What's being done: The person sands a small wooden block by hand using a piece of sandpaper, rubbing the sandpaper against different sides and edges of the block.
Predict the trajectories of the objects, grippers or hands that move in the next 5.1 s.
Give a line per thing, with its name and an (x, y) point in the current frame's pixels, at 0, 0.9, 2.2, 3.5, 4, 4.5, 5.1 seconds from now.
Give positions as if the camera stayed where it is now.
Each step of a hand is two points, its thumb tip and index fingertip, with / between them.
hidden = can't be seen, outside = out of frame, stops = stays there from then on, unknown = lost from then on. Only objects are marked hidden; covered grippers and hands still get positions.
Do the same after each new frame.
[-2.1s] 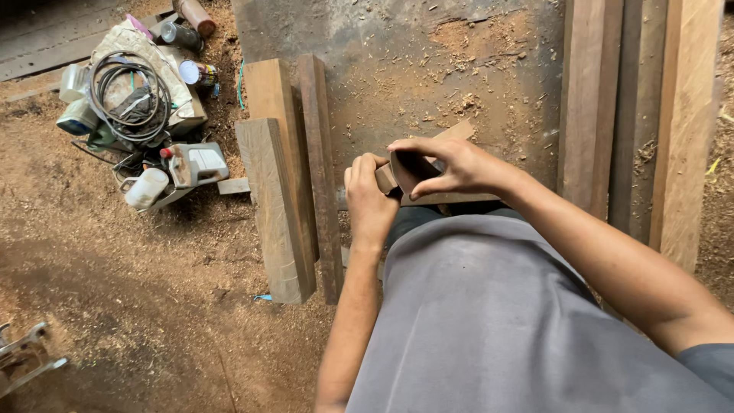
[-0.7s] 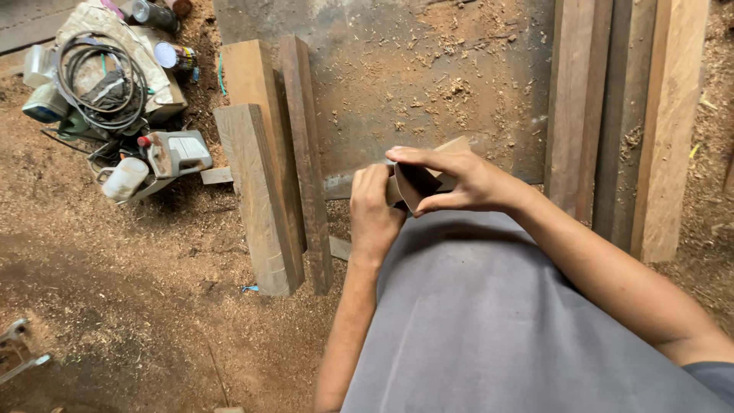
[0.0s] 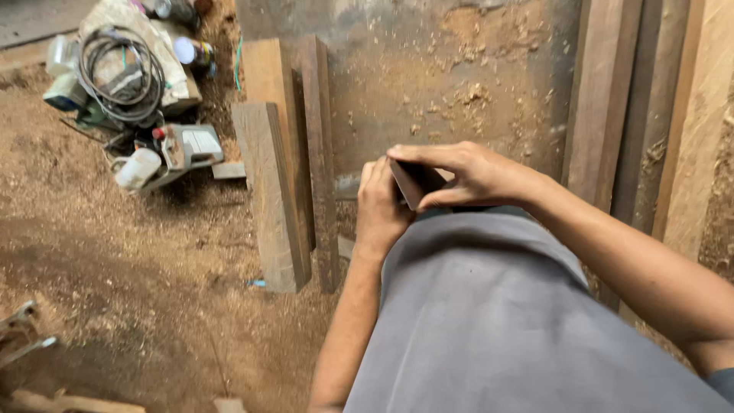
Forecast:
small wooden block: (442, 174) (416, 174) (415, 180) (416, 170) (416, 175) (417, 171) (423, 162)
folded piece of sandpaper: (413, 182) (420, 170) (391, 171) (421, 162) (447, 150) (451, 138) (405, 173)
left hand: (425, 189)/(405, 163) (411, 180)/(398, 159) (402, 208)/(383, 182) (406, 194)/(388, 173) (410, 197)/(392, 175) (414, 193)/(394, 171) (416, 188)/(397, 163)
right hand: (428, 209)/(400, 152) (429, 199)/(406, 142) (399, 193)/(385, 156) (425, 169)/(422, 151) (443, 149)/(442, 137) (454, 137)/(450, 126) (430, 183)/(405, 164)

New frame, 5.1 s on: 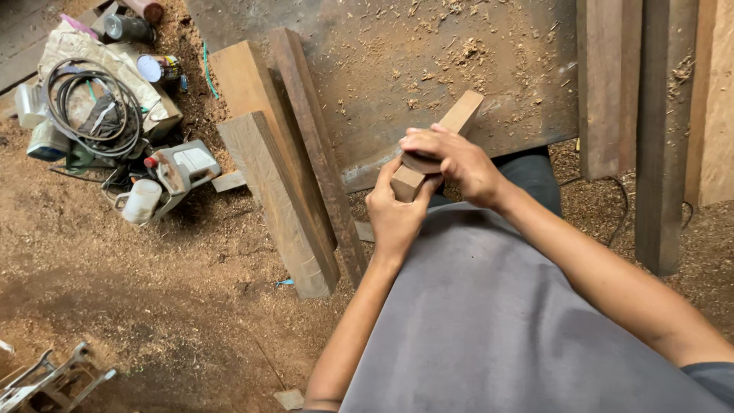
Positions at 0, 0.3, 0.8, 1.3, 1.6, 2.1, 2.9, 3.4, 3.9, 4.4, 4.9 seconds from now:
small wooden block: (438, 146) (436, 151) (436, 151) (441, 172) (442, 181) (420, 192) (414, 201) (485, 181) (482, 156) (458, 182) (427, 161)
folded piece of sandpaper: (421, 161) (445, 127) (420, 161) (459, 148) (451, 146) (422, 140) (438, 166) (513, 147) (516, 138) (470, 138) (441, 140)
left hand: (436, 176)/(409, 152) (438, 179)/(410, 157) (439, 176)/(404, 162) (441, 174)/(437, 146) (480, 202)/(450, 138) (463, 211)/(404, 137) (460, 214)/(376, 151) (521, 210)/(475, 120) (526, 184)/(485, 111) (503, 207)/(450, 133) (437, 146)/(414, 122)
right hand: (452, 168)/(418, 149) (457, 128)/(435, 114) (448, 172)/(411, 146) (495, 138)/(435, 122) (474, 125)/(423, 125) (429, 147)/(413, 133) (452, 165)/(432, 155) (530, 154)/(501, 127) (526, 145)/(507, 129) (488, 156)/(481, 148) (463, 167)/(445, 121)

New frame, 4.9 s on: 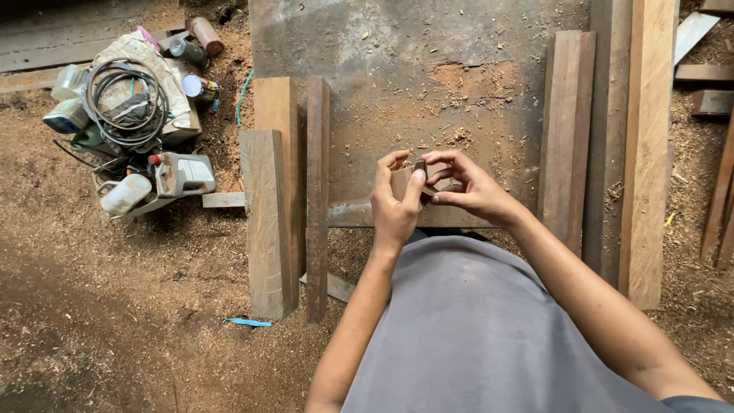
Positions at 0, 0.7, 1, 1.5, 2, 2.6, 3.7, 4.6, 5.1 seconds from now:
small wooden block: (408, 185) (409, 186) (415, 175) (411, 159) (413, 168) (422, 173) (423, 164) (412, 169) (417, 165)
folded piece of sandpaper: (421, 176) (423, 174) (436, 170) (428, 167) (428, 173) (436, 173) (438, 163) (427, 166) (434, 167)
left hand: (418, 173)/(405, 154) (419, 177)/(414, 163) (407, 160)/(409, 147) (402, 139)/(405, 106) (423, 155)/(414, 129) (411, 139)/(415, 144) (407, 141)/(416, 147) (416, 158)/(408, 150) (424, 155)/(415, 144)
right hand: (434, 200)/(426, 163) (429, 205)/(418, 159) (438, 194)/(431, 154) (430, 193)/(427, 145) (430, 200)/(424, 146) (427, 202)/(430, 143) (426, 187)/(434, 137) (420, 192)/(422, 137) (428, 193)/(430, 136)

